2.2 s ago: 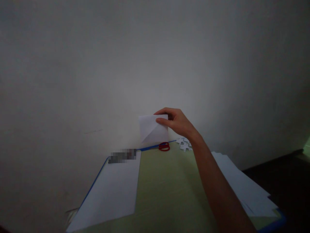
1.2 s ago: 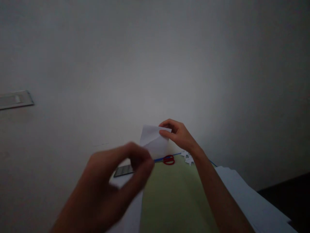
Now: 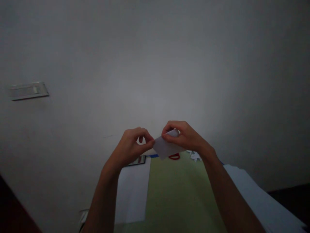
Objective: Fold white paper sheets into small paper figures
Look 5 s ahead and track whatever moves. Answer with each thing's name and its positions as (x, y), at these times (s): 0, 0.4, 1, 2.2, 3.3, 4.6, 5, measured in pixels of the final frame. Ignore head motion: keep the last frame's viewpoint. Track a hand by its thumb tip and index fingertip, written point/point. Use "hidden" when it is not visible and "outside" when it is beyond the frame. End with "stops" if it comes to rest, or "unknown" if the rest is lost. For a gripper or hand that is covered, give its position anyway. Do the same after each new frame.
folded white paper: (168, 146) (160, 147) (158, 139) (162, 139) (157, 128) (164, 140) (164, 140)
left hand: (153, 142)/(151, 145) (149, 137)/(145, 142) (145, 131)/(141, 136) (173, 156)/(159, 115) (145, 125)/(154, 117) (161, 136)/(158, 134) (142, 120)/(157, 127)
right hand: (164, 136)/(163, 137) (164, 134)/(164, 135) (166, 133)/(163, 125) (161, 130)/(160, 118) (171, 119)/(174, 119) (170, 129)/(164, 125) (175, 130)/(162, 130)

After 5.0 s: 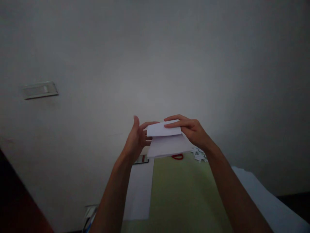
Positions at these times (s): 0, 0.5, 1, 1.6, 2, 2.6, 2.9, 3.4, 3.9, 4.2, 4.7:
folded white paper: (167, 138) (168, 145) (170, 144) (171, 152) (168, 147) (168, 145) (168, 144) (167, 143) (167, 140) (168, 138) (167, 136)
left hand: (144, 117)/(159, 125) (166, 134)/(166, 131) (161, 130)/(159, 132) (175, 148)/(171, 127) (169, 139)/(164, 125) (163, 134)/(162, 128) (161, 132)/(162, 127) (161, 134)/(161, 132) (159, 130)/(161, 129) (160, 130)/(162, 129) (162, 127)/(162, 123)
right hand: (178, 128)/(165, 127) (170, 133)/(164, 129) (174, 124)/(168, 119) (167, 125)/(162, 124) (165, 134)/(159, 118) (167, 130)/(160, 120) (167, 129)/(161, 121) (167, 130)/(162, 122) (167, 127)/(160, 122) (168, 126)/(161, 122) (168, 124)/(160, 122)

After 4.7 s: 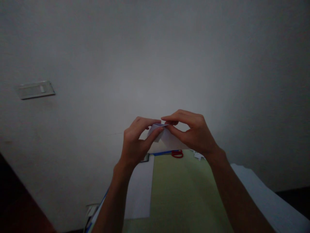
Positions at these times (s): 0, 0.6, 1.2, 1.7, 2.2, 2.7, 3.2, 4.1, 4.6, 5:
folded white paper: (167, 137) (167, 138) (167, 133) (167, 133) (166, 132) (165, 131) (166, 131) (164, 129) (164, 131) (167, 132)
left hand: (163, 128)/(162, 124) (163, 126)/(163, 124) (159, 124)/(160, 119) (158, 122)/(157, 120) (157, 122)/(156, 120) (156, 124)/(158, 121) (158, 127)/(158, 126) (158, 125)/(157, 125) (155, 125)/(153, 127) (158, 126)/(156, 124)
right hand: (168, 125)/(160, 123) (168, 121)/(160, 116) (166, 121)/(159, 119) (166, 121)/(159, 117) (165, 120)/(162, 120) (166, 123)/(164, 123) (168, 124)/(165, 124) (167, 122)/(163, 123) (169, 122)/(165, 123) (168, 124)/(161, 120)

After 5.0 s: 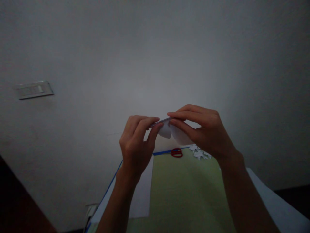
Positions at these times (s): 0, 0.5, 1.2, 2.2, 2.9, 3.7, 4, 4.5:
folded white paper: (170, 131) (159, 127) (168, 116) (160, 115) (165, 124) (170, 124) (167, 127) (158, 128)
left hand: (161, 124)/(160, 122) (147, 118)/(143, 118) (165, 117)/(157, 115) (150, 116)/(132, 100) (144, 108)/(165, 111) (163, 114)/(174, 113) (159, 113)/(176, 112) (144, 117)/(153, 108)
right hand: (172, 122)/(165, 118) (172, 133)/(163, 103) (174, 112)/(176, 102) (177, 113)/(173, 103) (176, 116)/(181, 95) (175, 119)/(173, 98) (169, 122)/(166, 100) (165, 130)/(159, 112)

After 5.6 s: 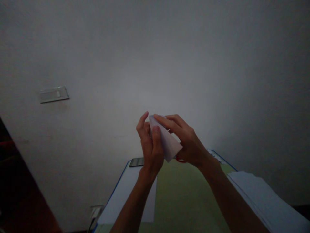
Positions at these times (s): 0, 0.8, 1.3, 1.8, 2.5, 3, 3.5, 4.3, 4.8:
folded white paper: (166, 139) (168, 142) (169, 144) (170, 144) (169, 138) (168, 138) (168, 139) (166, 139) (165, 139)
left hand: (156, 128)/(148, 114) (160, 130)/(157, 118) (161, 130)/(158, 118) (156, 127)/(160, 117) (156, 127)/(156, 121) (156, 129)/(157, 121) (156, 130)/(157, 123) (155, 130)/(158, 127) (156, 129)/(158, 126)
right hand: (167, 139)/(155, 117) (168, 140)/(156, 119) (168, 140)/(154, 119) (168, 133)/(155, 118) (169, 130)/(164, 115) (167, 131)/(163, 118) (168, 131)/(162, 118) (170, 133)/(164, 123) (167, 131)/(156, 123)

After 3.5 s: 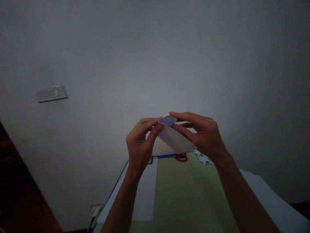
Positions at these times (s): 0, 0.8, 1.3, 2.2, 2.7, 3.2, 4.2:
left hand: (162, 128)/(163, 119) (160, 128)/(164, 124) (161, 127)/(164, 123) (163, 128)/(167, 124) (164, 128)/(167, 123) (162, 127)/(164, 125) (155, 123)/(158, 124)
right hand: (174, 128)/(168, 114) (176, 130)/(170, 120) (174, 128)/(162, 120) (171, 132)/(165, 115) (170, 128)/(163, 118) (170, 126)/(165, 125) (171, 124)/(165, 118)

